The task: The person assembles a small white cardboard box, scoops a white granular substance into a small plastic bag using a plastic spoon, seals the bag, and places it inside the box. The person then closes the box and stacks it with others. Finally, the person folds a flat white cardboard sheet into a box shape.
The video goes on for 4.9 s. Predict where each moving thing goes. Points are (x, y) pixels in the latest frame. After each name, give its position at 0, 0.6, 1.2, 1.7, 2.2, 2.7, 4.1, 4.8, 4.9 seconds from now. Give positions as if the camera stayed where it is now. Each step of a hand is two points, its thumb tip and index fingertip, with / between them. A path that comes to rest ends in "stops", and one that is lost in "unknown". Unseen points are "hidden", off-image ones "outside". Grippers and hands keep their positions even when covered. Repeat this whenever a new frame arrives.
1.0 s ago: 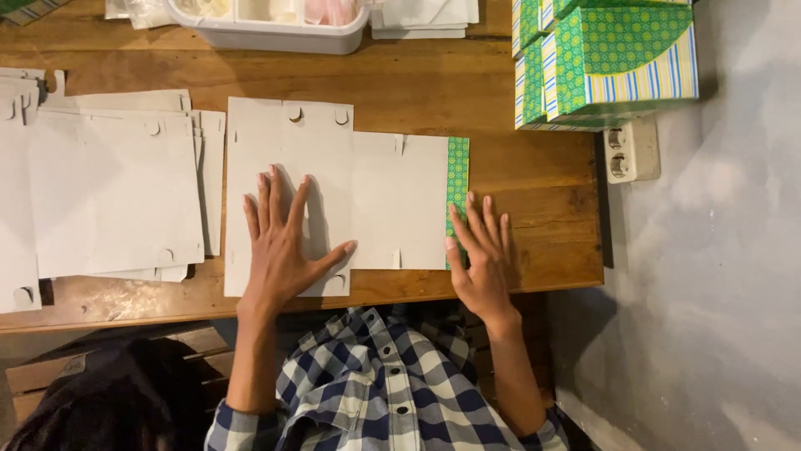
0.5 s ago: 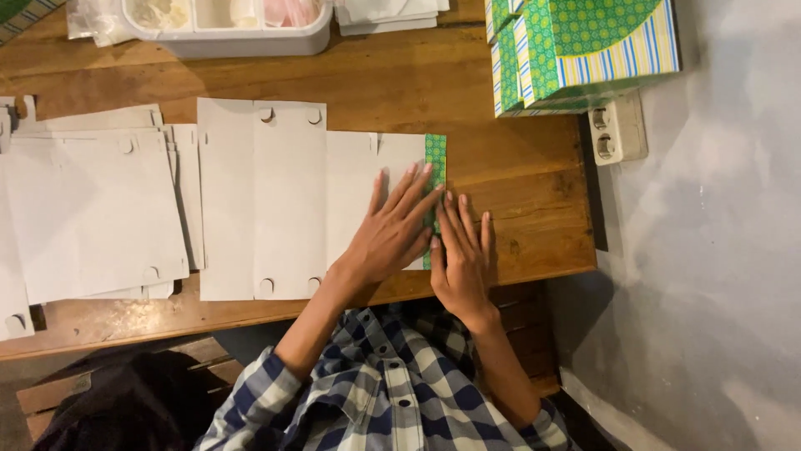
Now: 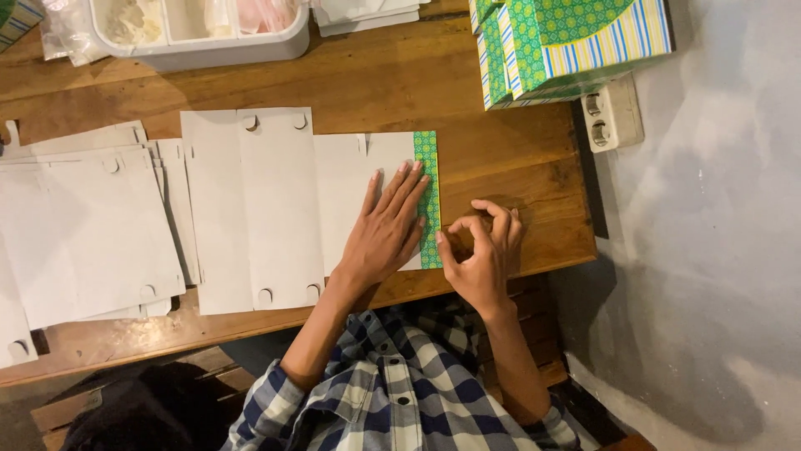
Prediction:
right hand: (436, 233)/(456, 236) (438, 175)/(453, 175) (433, 166)/(448, 166) (434, 217)/(449, 216) (435, 240)/(447, 237) (432, 185)/(441, 187) (433, 231)/(442, 219) (431, 196)/(442, 183) (431, 185)/(442, 172)

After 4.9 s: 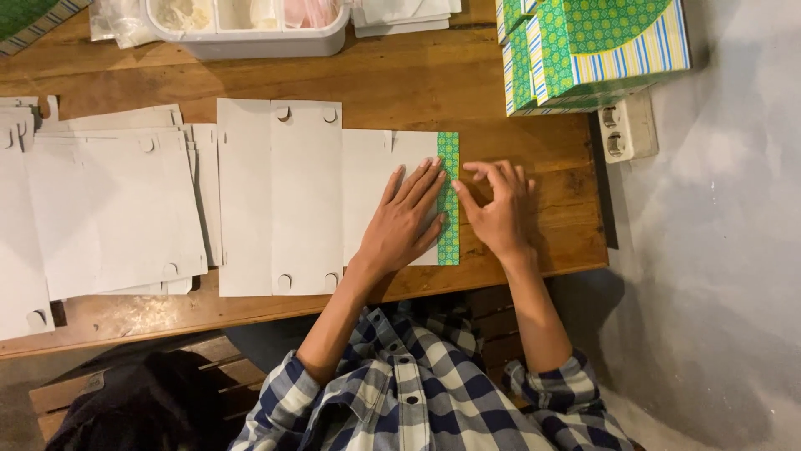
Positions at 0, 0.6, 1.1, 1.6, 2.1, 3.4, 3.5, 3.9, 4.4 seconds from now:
flat white and green cardboard box blank: (339, 198) (339, 199) (336, 201) (337, 217) (348, 231) (338, 227) (322, 231) (333, 205) (334, 201)
left hand: (445, 215)/(448, 172) (445, 217)/(447, 173) (442, 219)/(446, 178) (363, 305)/(331, 243) (322, 324)/(314, 286) (50, 388)/(159, 217) (178, 213)/(174, 184) (333, 214)/(323, 166) (439, 226)/(426, 173)
right hand: (455, 182)/(466, 170) (461, 172)/(466, 159) (455, 235)/(465, 219) (463, 246)/(445, 225) (483, 236)/(470, 230) (475, 228)/(477, 216) (458, 228)/(455, 217) (450, 199)/(452, 191) (452, 187)/(457, 169)

